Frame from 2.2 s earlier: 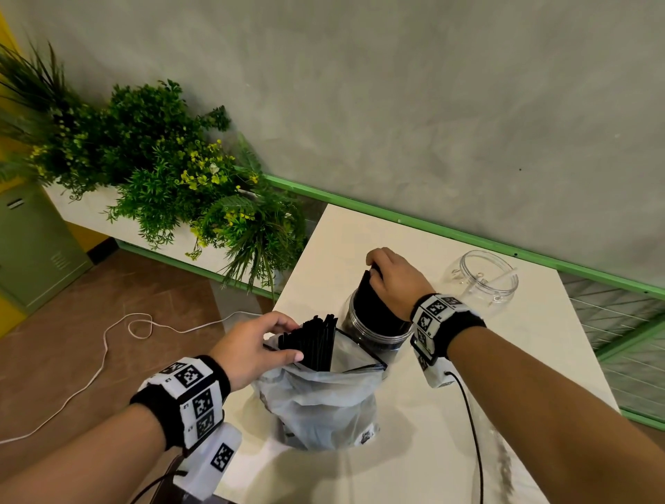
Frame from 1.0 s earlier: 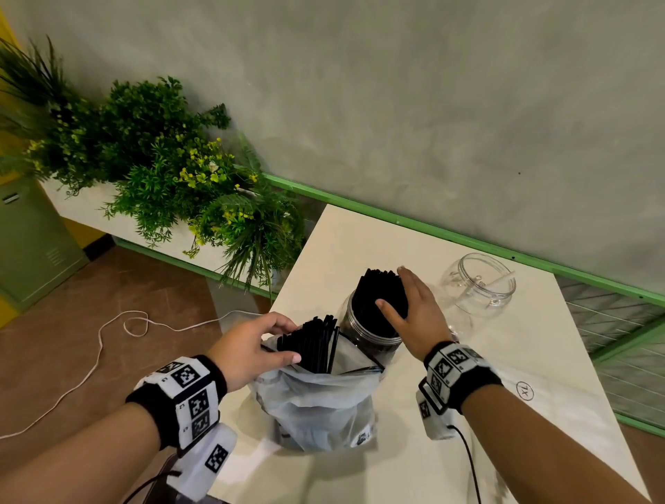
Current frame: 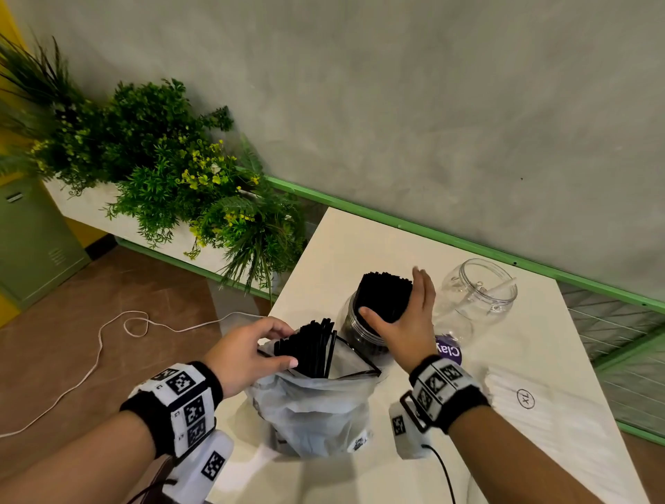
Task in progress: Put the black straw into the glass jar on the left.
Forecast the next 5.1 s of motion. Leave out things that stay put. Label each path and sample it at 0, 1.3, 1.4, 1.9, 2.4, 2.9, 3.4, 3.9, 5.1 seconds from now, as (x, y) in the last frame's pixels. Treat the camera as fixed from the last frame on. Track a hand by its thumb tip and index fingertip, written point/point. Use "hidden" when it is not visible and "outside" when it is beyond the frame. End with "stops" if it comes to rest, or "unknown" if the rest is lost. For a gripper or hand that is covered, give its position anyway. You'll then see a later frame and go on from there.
translucent plastic bag with black rim: (314, 407) (313, 407) (313, 407) (307, 410) (302, 441) (309, 420) (312, 415) (326, 397) (330, 384)
thick bunch of black straws: (382, 297) (369, 303) (368, 302) (380, 307) stops
bundle of black straws: (318, 348) (318, 347) (317, 347) (315, 349) (316, 370) (319, 355) (328, 361) (366, 345) (443, 268)
bundle of black straws: (292, 349) (290, 350) (289, 350) (288, 351) (289, 364) (292, 356) (293, 354) (293, 350) (285, 342)
left hand: (294, 362)/(293, 334) (297, 364)/(292, 334) (293, 364)/(289, 336) (291, 368)/(289, 340) (297, 381)/(301, 349) (307, 372)/(306, 334) (311, 375)/(312, 349) (308, 358)/(308, 348) (300, 351)/(299, 341)
right hand: (363, 308)/(413, 267) (371, 273)/(374, 265) (375, 271)/(376, 260) (331, 342)/(349, 299) (298, 391)/(301, 355) (314, 373)/(320, 334) (299, 378)/(313, 365) (352, 334)/(356, 329) (462, 249)/(500, 217)

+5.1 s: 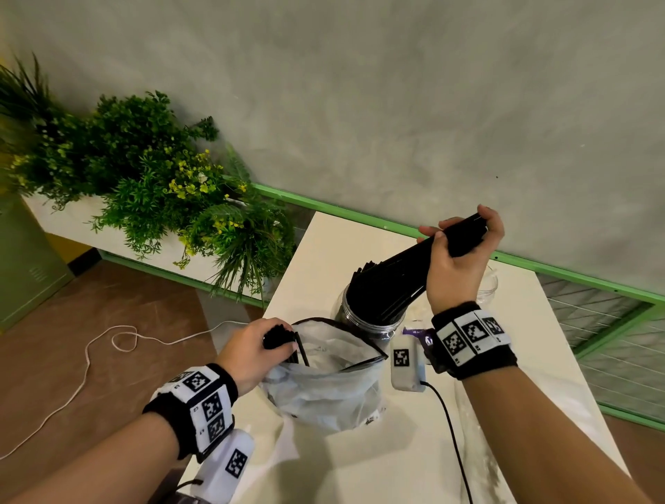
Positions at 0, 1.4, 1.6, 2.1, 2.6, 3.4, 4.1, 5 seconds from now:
translucent plastic bag with black rim: (326, 377) (319, 379) (320, 386) (323, 388) (324, 390) (320, 390) stops
thick bunch of black straws: (369, 291) (369, 291) (369, 291) (369, 291) (355, 311) (358, 314) (355, 305) (354, 308)
bundle of black straws: (426, 260) (393, 274) (391, 288) (389, 307) hidden hidden hidden hidden
right hand: (443, 241)/(474, 210) (384, 268)/(396, 242) (381, 277)/(382, 257) (381, 301)/(378, 281) (347, 307)/(352, 275) (366, 322)/(366, 288) (345, 296)/(357, 274) (340, 288)/(343, 284)

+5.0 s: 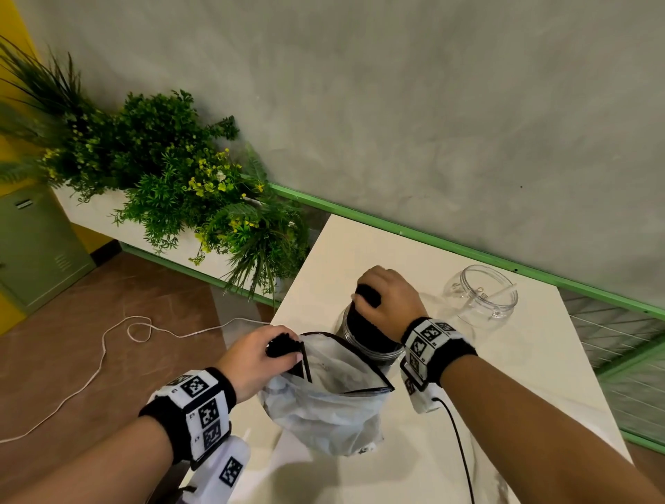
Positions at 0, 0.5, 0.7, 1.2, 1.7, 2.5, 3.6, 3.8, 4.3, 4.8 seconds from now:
translucent plastic bag with black rim: (326, 395) (325, 399) (326, 403) (331, 406) (329, 408) (327, 407) (310, 438) stops
bundle of black straws: (285, 348) (283, 351) (285, 350) (289, 351) (289, 353) (291, 351) (306, 365) (309, 370) (339, 379) (359, 404)
left hand: (300, 358)/(298, 348) (300, 361)/(301, 346) (302, 361)/(304, 347) (305, 360)/(307, 344) (304, 362)/(304, 353) (306, 361)/(306, 352) (298, 384)/(308, 340) (288, 392)/(303, 335) (291, 380)/(307, 325) (302, 434)/(302, 387)
right hand: (353, 296)/(356, 291) (358, 310)/(355, 308) (352, 321)/(344, 298) (359, 325)/(367, 281) (353, 315)/(361, 276) (356, 308)/(356, 279) (302, 405)/(316, 354) (300, 386)/(316, 351) (312, 379)/(317, 376) (339, 408)/(343, 408)

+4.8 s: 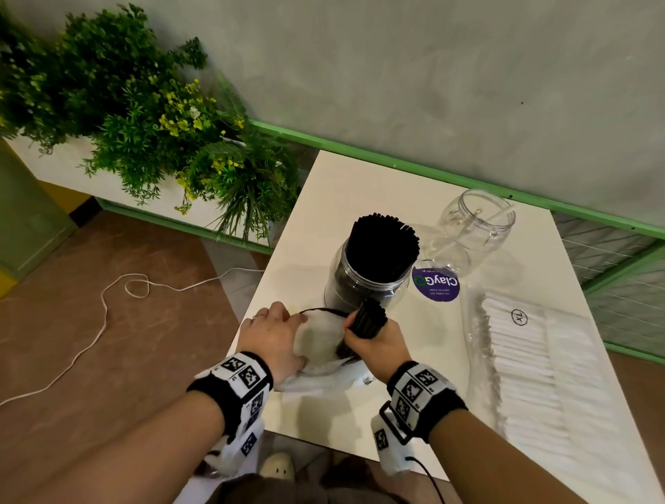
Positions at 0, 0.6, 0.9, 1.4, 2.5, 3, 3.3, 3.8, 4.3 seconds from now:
translucent plastic bag with black rim: (322, 353) (329, 350) (329, 351) (337, 358) stops
bundle of black straws: (364, 325) (374, 332) (425, 295) (444, 209) (408, 228) (401, 223) hidden hidden hidden
left hand: (311, 356)/(307, 316) (336, 376)/(337, 333) (323, 373)/(327, 338) (338, 287)/(345, 264) (376, 236)/(389, 216) (353, 262)/(355, 221) (359, 279)/(349, 238) (352, 277)/(351, 240) (344, 281)/(351, 240)
right hand: (345, 330)/(349, 330) (354, 346)/(353, 338) (387, 307)/(386, 299) (399, 228)/(399, 223) (402, 233)/(408, 205) (385, 218)/(403, 176) (374, 231)/(374, 209) (375, 259)/(365, 234) (384, 263)/(377, 239)

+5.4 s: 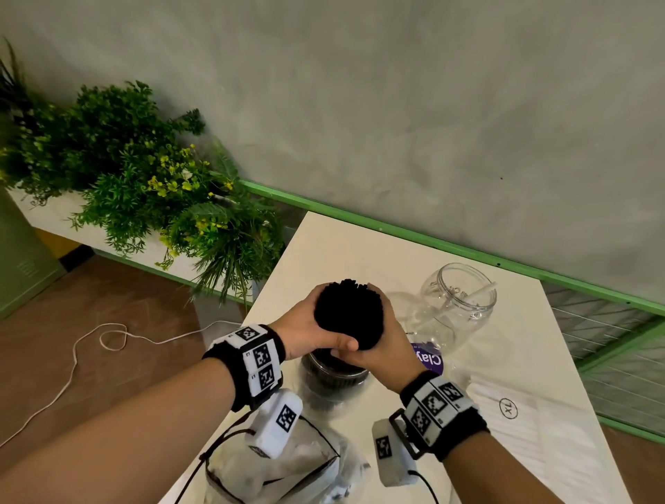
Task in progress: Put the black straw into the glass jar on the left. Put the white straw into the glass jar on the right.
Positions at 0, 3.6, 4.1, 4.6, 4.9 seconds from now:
thick bunch of black straws: (349, 314) (331, 320) stops

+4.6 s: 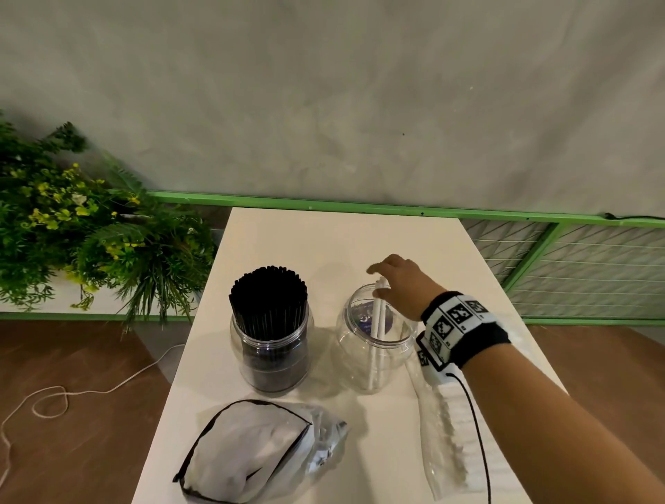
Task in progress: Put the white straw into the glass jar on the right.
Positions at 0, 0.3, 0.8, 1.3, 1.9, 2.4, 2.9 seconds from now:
translucent plastic bag with black rim: (258, 451) (258, 451) hidden hidden (254, 476) (246, 475) (249, 444)

